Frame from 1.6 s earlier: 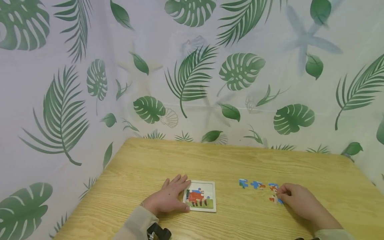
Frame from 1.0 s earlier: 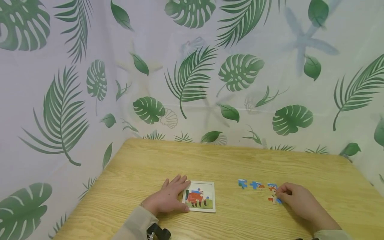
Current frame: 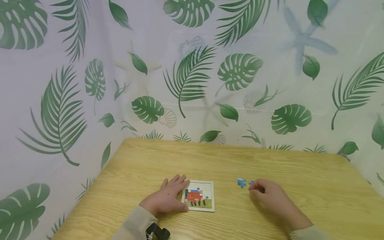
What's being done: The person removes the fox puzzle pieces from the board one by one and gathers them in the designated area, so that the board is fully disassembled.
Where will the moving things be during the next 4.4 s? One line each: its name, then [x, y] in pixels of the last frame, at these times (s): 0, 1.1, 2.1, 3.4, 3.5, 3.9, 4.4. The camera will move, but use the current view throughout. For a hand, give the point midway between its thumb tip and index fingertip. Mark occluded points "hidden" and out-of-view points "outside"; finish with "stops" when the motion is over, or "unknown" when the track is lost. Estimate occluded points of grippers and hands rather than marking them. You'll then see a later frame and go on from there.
right hand: [251, 185] [209, 184] [202, 186] [203, 187] [203, 187] [204, 186] [206, 180]

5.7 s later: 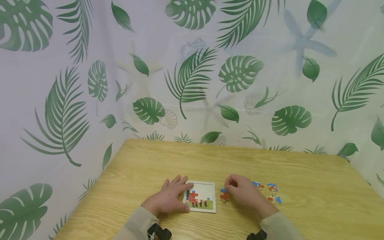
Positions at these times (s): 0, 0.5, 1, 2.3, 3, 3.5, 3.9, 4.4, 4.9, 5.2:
red and blue puzzle piece: [224, 195] [235, 196] [244, 196] [259, 198] stops
right hand: [229, 181] [239, 182] [245, 182] [258, 185] [258, 186] [257, 184] [254, 183] [247, 181] [229, 182] [220, 183]

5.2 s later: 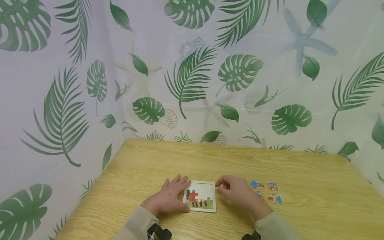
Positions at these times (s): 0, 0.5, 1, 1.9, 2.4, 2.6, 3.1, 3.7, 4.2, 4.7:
dark green and red puzzle piece: [191, 195] [191, 195] [191, 195] [190, 194] [191, 194] [191, 194] [192, 195] [197, 190] [205, 190] [213, 190]
right hand: [220, 182] [203, 185] [198, 187] [198, 188] [199, 188] [199, 187] [200, 185] [205, 181] [213, 181] [221, 181]

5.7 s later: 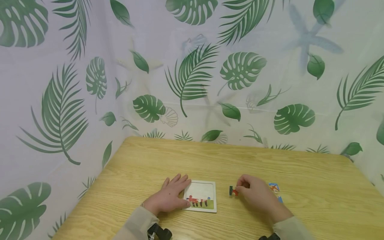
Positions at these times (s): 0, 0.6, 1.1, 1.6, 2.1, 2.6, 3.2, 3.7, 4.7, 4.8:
dark green and red puzzle piece: [233, 191] [243, 193] [245, 195] [245, 195] [244, 195] [243, 195] hidden hidden [245, 194] [245, 194]
right hand: [239, 182] [247, 184] [249, 186] [249, 186] [248, 185] [246, 185] [238, 184] [228, 187] [211, 196] [210, 196]

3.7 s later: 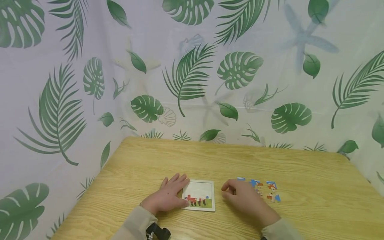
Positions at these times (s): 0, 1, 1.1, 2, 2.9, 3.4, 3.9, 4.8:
light green corner puzzle piece: [207, 203] [205, 203] [205, 203] [206, 203] [207, 204] [223, 204] [241, 206] [271, 209]
right hand: [226, 186] [209, 195] [209, 195] [209, 195] [213, 190] [228, 189] [243, 190] [270, 195]

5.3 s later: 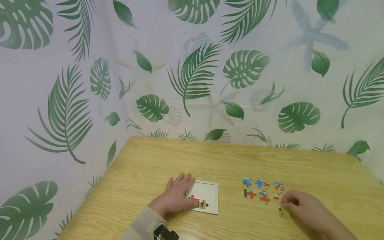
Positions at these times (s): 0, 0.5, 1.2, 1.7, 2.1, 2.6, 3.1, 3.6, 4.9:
right hand: [280, 197] [280, 197] [280, 196] [280, 194] [277, 194] [261, 192] [241, 193] [228, 194] [209, 198]

